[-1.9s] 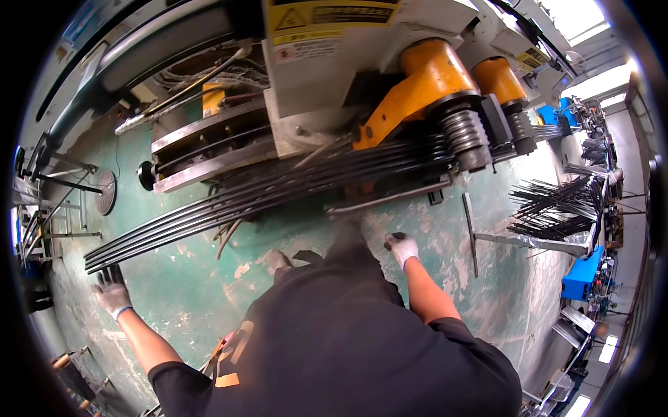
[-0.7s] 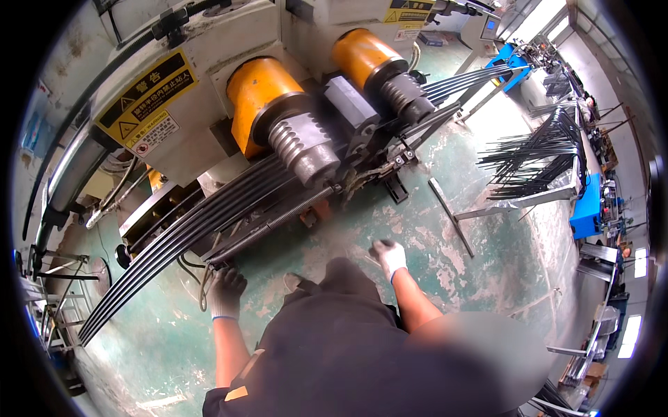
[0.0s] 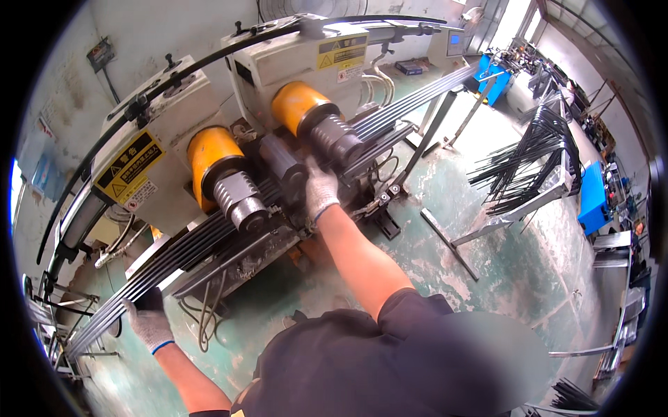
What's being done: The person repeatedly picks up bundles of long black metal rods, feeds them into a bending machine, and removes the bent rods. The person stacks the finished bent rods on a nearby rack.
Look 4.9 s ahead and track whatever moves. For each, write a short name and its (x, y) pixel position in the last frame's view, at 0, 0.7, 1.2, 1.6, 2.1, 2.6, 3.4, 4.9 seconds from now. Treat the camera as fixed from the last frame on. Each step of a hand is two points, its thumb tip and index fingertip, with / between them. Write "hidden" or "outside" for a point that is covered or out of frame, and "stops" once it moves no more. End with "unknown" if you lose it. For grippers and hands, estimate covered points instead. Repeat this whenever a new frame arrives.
bundle of long black metal rods: (301, 177) (309, 178) (307, 185) (311, 180) (313, 179) (313, 180) (310, 183) (505, 234)
left hand: (122, 298)/(131, 281) (41, 170)/(47, 160) (142, 53)/(140, 69) (139, 56)/(136, 66) (139, 56)/(135, 66) (142, 52)/(137, 58) (109, 78)/(116, 90) (161, 347)/(157, 319)
right hand: (310, 156)/(311, 159) (302, 157)/(311, 153) (303, 155)/(310, 149) (302, 157)/(303, 154) (302, 156)/(302, 152) (298, 157)/(299, 153) (301, 166)/(300, 164) (468, 225)/(462, 236)

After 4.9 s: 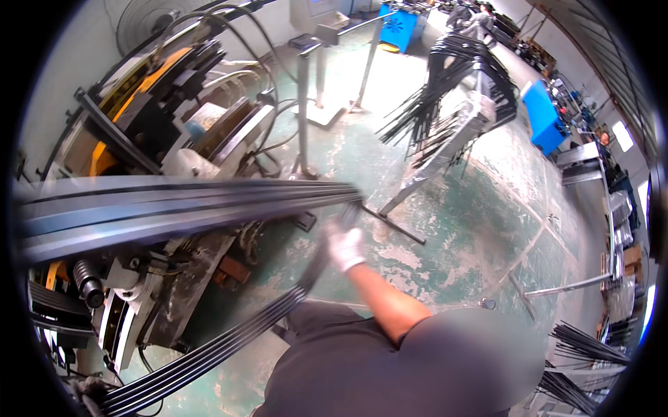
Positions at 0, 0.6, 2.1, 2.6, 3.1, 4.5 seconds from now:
bundle of long black metal rods: (330, 245) (484, 111) hidden hidden hidden hidden
left hand: (85, 394)/(79, 378) (377, 236)/(373, 230) outside outside outside unknown
right hand: (328, 219)/(329, 233) (483, 102)/(489, 105) unknown

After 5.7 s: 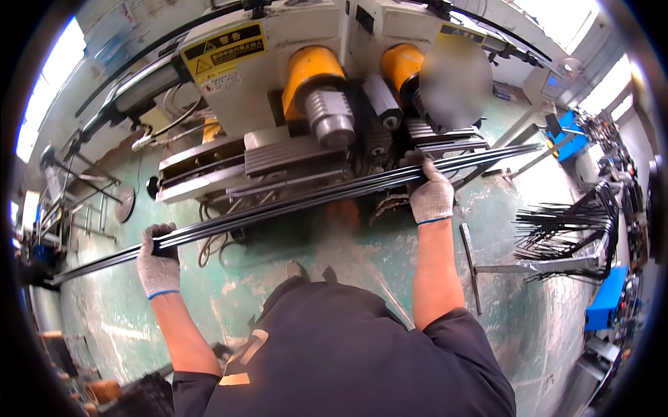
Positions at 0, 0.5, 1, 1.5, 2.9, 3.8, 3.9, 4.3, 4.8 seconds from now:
bundle of long black metal rods: (355, 188) (379, 143) (376, 149) (380, 143) (349, 147) (323, 136) (362, 137) (371, 118) (371, 118)
left hand: (144, 232)/(153, 229) (173, 177)/(180, 174) (187, 176)/(197, 171) (199, 172)/(207, 167) (88, 232)/(95, 228) (92, 231)/(96, 225) (91, 232)/(95, 224) (88, 247)/(98, 240) (218, 233)/(224, 232)
right hand: (430, 157)/(419, 152) (408, 128)/(401, 128) (380, 133)/(394, 133) (415, 132)/(396, 135) (366, 257)/(362, 261) (362, 267)/(363, 265) (347, 248)/(348, 252) (352, 235)/(351, 240) (370, 220)/(371, 225)

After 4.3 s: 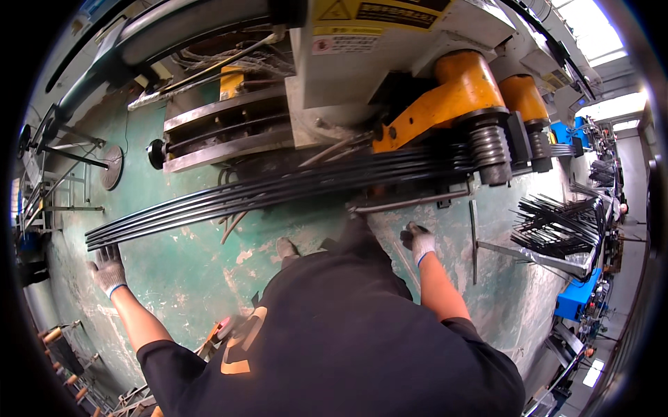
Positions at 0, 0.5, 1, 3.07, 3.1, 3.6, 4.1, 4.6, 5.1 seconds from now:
bundle of long black metal rods: (511, 155) (511, 155) (511, 155) (512, 168) (516, 167) (509, 170) (516, 172) (514, 175) (501, 161)
left hand: (88, 262)/(98, 245) (267, 221)/(271, 217) (255, 198)/(265, 193) unknown
right hand: (411, 223)/(407, 225) (423, 205)/(421, 209) (424, 252)/(422, 256) (505, 136)/(502, 129) (506, 135)/(502, 127) (497, 136)/(493, 129) (506, 134)/(501, 131) (505, 132)/(496, 127) (484, 135)/(479, 130)

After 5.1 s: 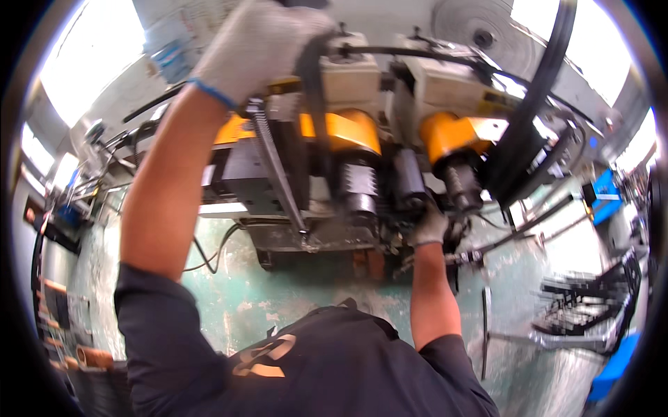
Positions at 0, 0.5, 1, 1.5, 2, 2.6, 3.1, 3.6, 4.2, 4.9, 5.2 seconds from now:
bundle of long black metal rods: (413, 208) (418, 209) (416, 209) (503, 306) (598, 365) hidden hidden hidden hidden hidden hidden
left hand: (324, 41)/(339, 26) (304, 17)/(300, 23) (285, 17)/(284, 29) (352, 266)/(352, 229) (466, 351)/(472, 346) (515, 353)/(511, 347) outside outside outside outside outside
right hand: (427, 195)/(424, 191) (424, 193)/(423, 188) (420, 194)/(416, 189) (481, 286)/(480, 281) (601, 353)/(601, 357) (608, 315)/(613, 314) (453, 355)/(456, 346) outside (131, 386)/(132, 368) outside/(165, 413) outside

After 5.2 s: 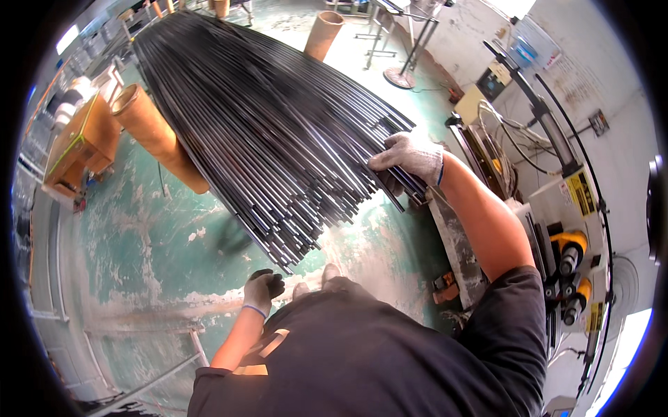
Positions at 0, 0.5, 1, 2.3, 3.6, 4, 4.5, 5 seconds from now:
bundle of long black metal rods: (297, 96) (289, 110) (348, 167) (301, 106) (322, 147) (321, 149) (345, 156) (423, 258)
left hand: (270, 276)/(271, 271) (300, 278)/(301, 274) (358, 293)/(360, 288) (347, 277)/(349, 271) (375, 239)/(382, 236) (396, 222)/(400, 221) (391, 226)/(405, 229) (412, 203)/(422, 210)
right hand: (371, 164)/(379, 162) (380, 218)/(389, 223) (438, 279)/(440, 286) (399, 199)/(408, 184) (423, 232)/(423, 234) (407, 243)/(422, 202) (458, 276)/(473, 265) (525, 388)/(528, 382)

